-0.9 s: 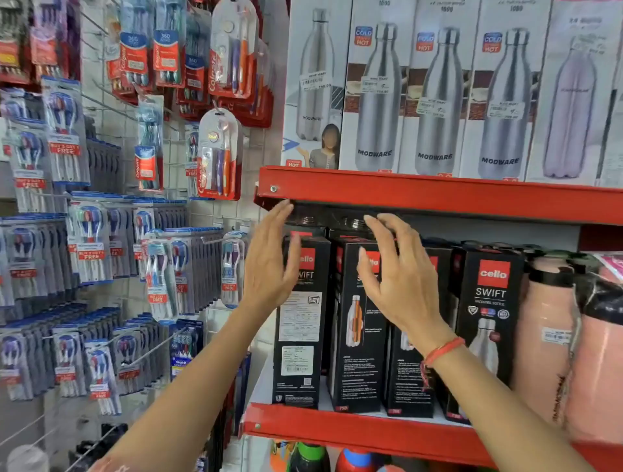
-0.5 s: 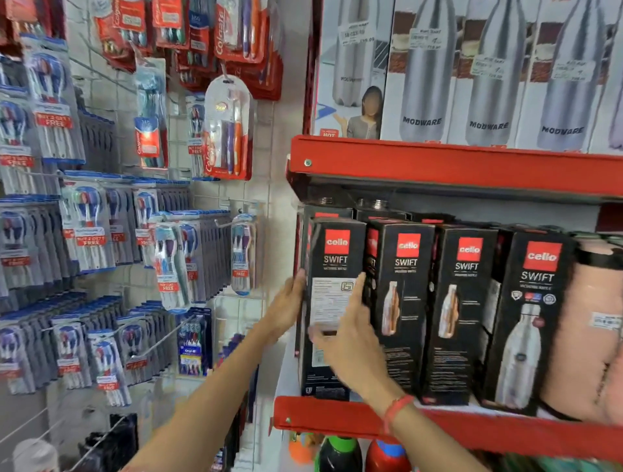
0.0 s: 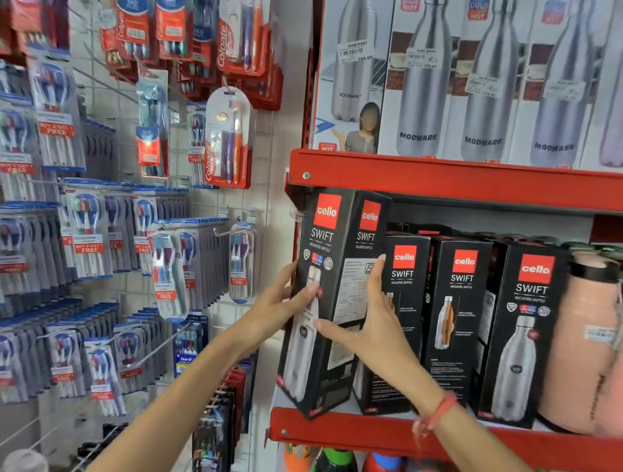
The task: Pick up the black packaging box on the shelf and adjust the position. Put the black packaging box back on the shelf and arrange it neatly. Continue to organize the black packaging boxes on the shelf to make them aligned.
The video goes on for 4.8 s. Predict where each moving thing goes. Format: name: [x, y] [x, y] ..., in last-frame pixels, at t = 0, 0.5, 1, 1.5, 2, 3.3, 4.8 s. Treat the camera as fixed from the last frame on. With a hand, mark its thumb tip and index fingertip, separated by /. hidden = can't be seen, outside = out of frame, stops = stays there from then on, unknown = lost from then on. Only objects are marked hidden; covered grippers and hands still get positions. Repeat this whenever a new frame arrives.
black Cello Swift bottle box with price sticker: [329, 302] [326, 300] [327, 318] stops
black Cello Swift bottle box: [394, 321] [394, 321] [394, 321] [395, 322] [422, 323] [403, 321] [411, 321]
left hand: [318, 287]/[317, 263] [315, 317]/[300, 263] [319, 328]/[303, 276] [344, 316]/[334, 287] [400, 341]/[370, 275] [398, 333]/[404, 303] [424, 333]/[417, 311]
right hand: [313, 322]/[386, 251] [332, 325]/[360, 245] [350, 312]/[363, 278] [368, 320]/[408, 269] [419, 319]/[473, 235] [431, 326]/[476, 273] [450, 326]/[462, 289]

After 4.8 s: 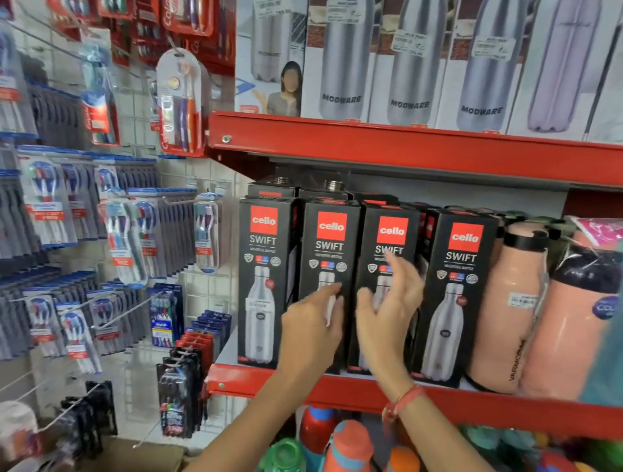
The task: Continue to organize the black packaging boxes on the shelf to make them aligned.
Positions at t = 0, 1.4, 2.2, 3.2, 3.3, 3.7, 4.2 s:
left hand: [340, 295]/[340, 276] [294, 338]/[293, 328] [269, 339]/[284, 340] [352, 336]/[360, 363] [349, 341]/[358, 367] [361, 330]/[372, 361] [443, 334]/[464, 378]
right hand: [368, 290]/[383, 255] [339, 356]/[351, 341] [339, 369]/[328, 345] [398, 352]/[388, 352] [399, 356]/[390, 367] [421, 356]/[406, 365] [469, 356]/[456, 354]

